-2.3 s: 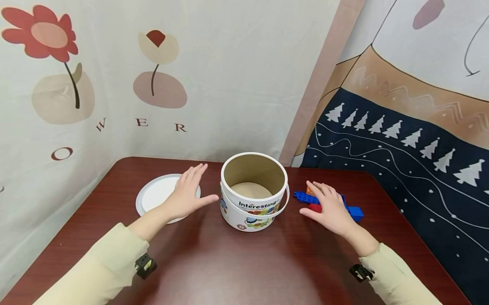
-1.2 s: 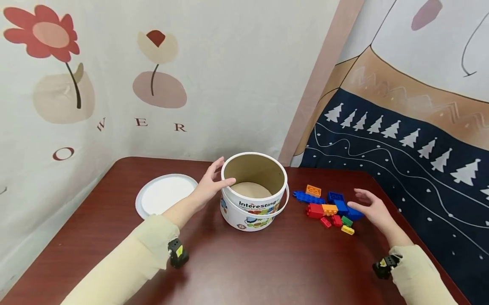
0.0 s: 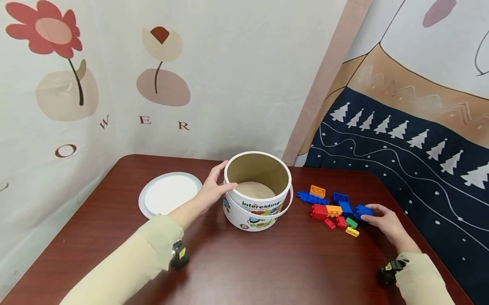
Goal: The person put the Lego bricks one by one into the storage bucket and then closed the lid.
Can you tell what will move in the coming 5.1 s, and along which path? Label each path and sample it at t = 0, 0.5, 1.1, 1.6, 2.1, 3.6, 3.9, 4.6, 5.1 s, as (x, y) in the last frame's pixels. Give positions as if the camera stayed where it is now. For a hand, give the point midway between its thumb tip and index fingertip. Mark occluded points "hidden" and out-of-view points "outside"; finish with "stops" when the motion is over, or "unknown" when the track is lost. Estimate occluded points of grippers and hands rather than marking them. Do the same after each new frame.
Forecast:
blue square brick: (363, 213) (365, 203) (354, 190) (326, 173) (293, 166) (246, 190) stops
small yellow brick: (352, 232) (352, 232) (352, 232) (352, 232) (352, 232) (352, 232) (352, 232) (351, 231) (352, 220)
right hand: (357, 212) (358, 202) (347, 188) (321, 170) (288, 163) (341, 198) (349, 216) (347, 232) (347, 222)

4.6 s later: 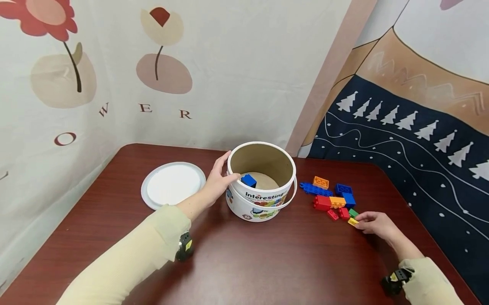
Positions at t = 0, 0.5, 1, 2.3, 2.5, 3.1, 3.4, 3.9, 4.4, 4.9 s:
small yellow brick: (354, 223) (356, 213) (349, 192) (283, 157) (277, 160) hidden hidden hidden hidden hidden
right hand: (350, 224) (351, 215) (343, 192) (279, 157) (275, 158) (315, 161) (342, 181) (352, 203) (347, 214) (348, 215)

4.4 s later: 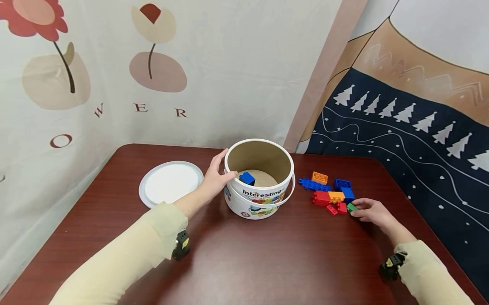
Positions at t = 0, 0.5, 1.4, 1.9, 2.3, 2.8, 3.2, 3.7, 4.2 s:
small green brick: (352, 208) (353, 208) (349, 186) (343, 168) (329, 161) (310, 156) (287, 154) (271, 160) hidden
right hand: (346, 209) (346, 210) (343, 186) (338, 169) (325, 160) (303, 154) (280, 154) (266, 159) (284, 153)

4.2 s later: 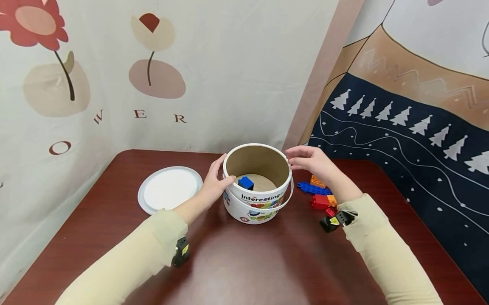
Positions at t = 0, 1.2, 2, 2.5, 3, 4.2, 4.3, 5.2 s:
blue square brick: (346, 198) (346, 198) (347, 199) (352, 201) (353, 195) (311, 161) (306, 157) (268, 159)
right hand: (281, 157) (342, 193) (340, 201) (345, 200) (346, 193) (305, 157) (300, 154) (263, 156)

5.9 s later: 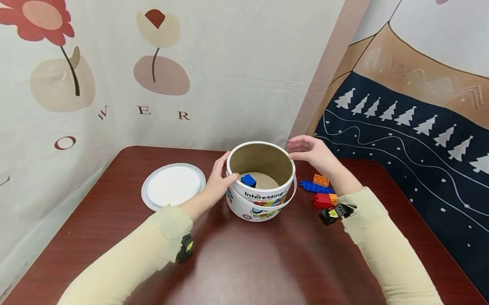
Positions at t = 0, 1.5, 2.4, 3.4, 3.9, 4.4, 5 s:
orange brick: (334, 198) (334, 198) (340, 199) (342, 182) (334, 169) (315, 157) (286, 154)
right hand: (283, 149) (333, 194) (335, 198) (338, 177) (333, 164) (314, 152) (285, 149)

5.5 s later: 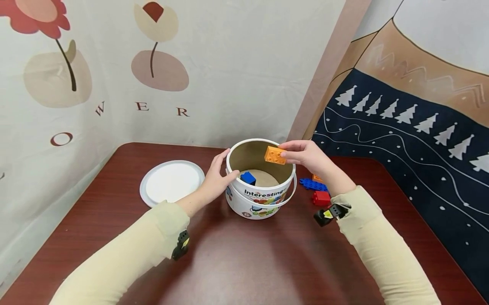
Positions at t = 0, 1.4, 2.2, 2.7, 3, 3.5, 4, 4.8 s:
large red brick: (321, 199) (321, 199) (321, 199) (321, 198) (323, 196) (321, 191) (321, 178) (308, 159)
right hand: (274, 151) (315, 177) (316, 196) (314, 196) (315, 192) (314, 186) (316, 172) (303, 153)

